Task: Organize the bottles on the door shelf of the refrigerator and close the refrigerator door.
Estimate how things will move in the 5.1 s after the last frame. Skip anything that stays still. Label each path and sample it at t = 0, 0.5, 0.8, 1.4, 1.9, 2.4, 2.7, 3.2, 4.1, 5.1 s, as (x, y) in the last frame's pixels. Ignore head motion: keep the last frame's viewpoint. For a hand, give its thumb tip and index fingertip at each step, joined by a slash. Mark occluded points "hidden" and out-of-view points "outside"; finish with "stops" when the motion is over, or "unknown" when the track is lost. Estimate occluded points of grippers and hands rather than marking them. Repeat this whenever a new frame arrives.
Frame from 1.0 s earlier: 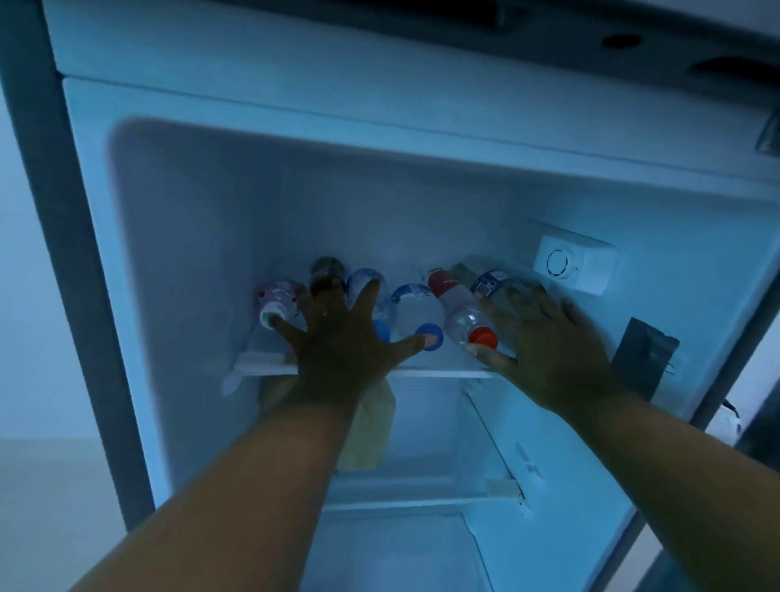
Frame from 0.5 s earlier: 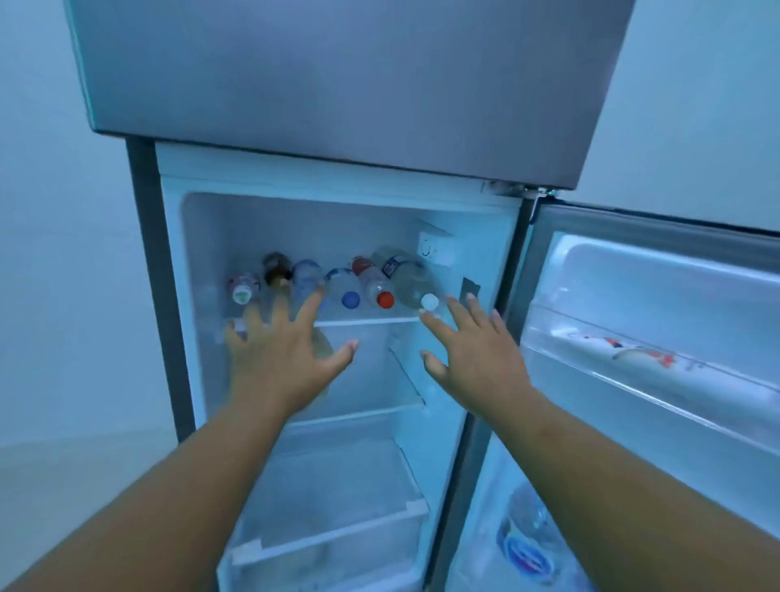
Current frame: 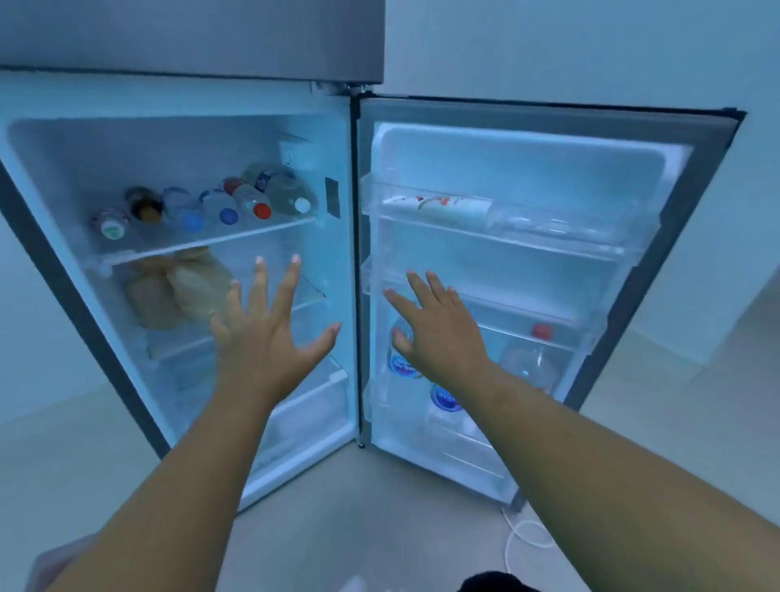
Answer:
grey lower refrigerator door: (512, 287) (512, 287) (512, 287) (512, 287) (512, 287) (512, 287) (512, 287) (456, 296) (444, 316) (334, 354)
water bottle with dark blue cap: (402, 352) (402, 352) (412, 341) (422, 341) (422, 341) (422, 341) (422, 341) (422, 341) (422, 341) hidden
water bottle with light blue cap: (446, 391) (446, 391) (453, 354) (459, 364) (468, 369) (484, 371) hidden hidden hidden hidden
large clear bottle with red cap: (529, 370) (529, 370) (529, 370) (529, 370) (521, 379) (522, 387) (522, 387) (522, 387) (522, 387) hidden
left hand: (335, 322)/(292, 257) (425, 355)/(380, 306) (430, 336)/(403, 308) (439, 334)/(409, 315) (485, 352)/(462, 328) (501, 340)/(465, 305) (550, 344)/(524, 300) (595, 332)/(524, 300) (554, 380)/(479, 328) (367, 444)/(240, 400)
right hand: (397, 327)/(390, 289) (454, 361)/(477, 334) (435, 349)/(462, 323) (469, 342)/(496, 329) (509, 368)/(550, 353) (573, 375)/(589, 369) (702, 217)/(725, 190) (688, 133)/(686, 105) (686, 162)/(695, 116) (362, 214)/(366, 86)

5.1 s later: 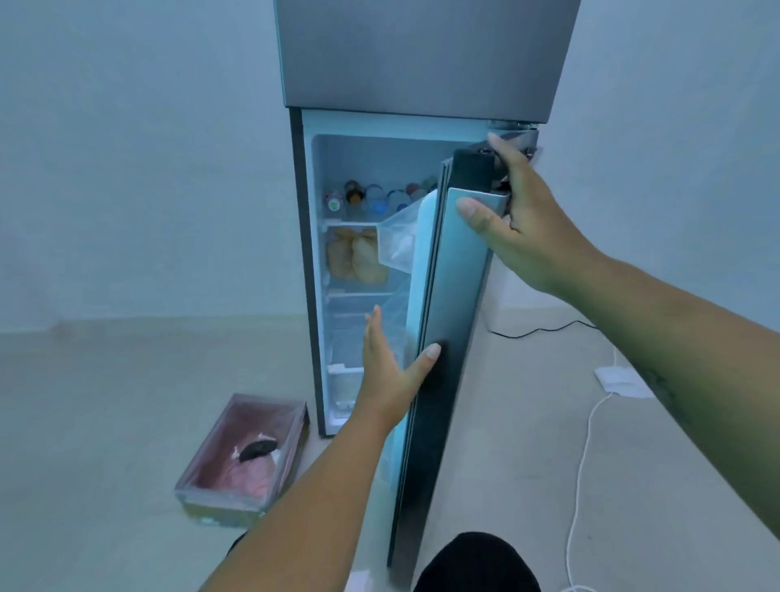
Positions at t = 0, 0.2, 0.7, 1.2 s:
grey lower refrigerator door: (445, 336) (437, 321) (416, 297) (418, 289)
left hand: (439, 345)/(377, 306) (414, 337)/(356, 288) (326, 280)/(300, 258) (306, 249)/(304, 231)
right hand: (464, 197)/(492, 136) (412, 192)/(434, 139) (357, 200)/(363, 142) (339, 182)/(340, 133)

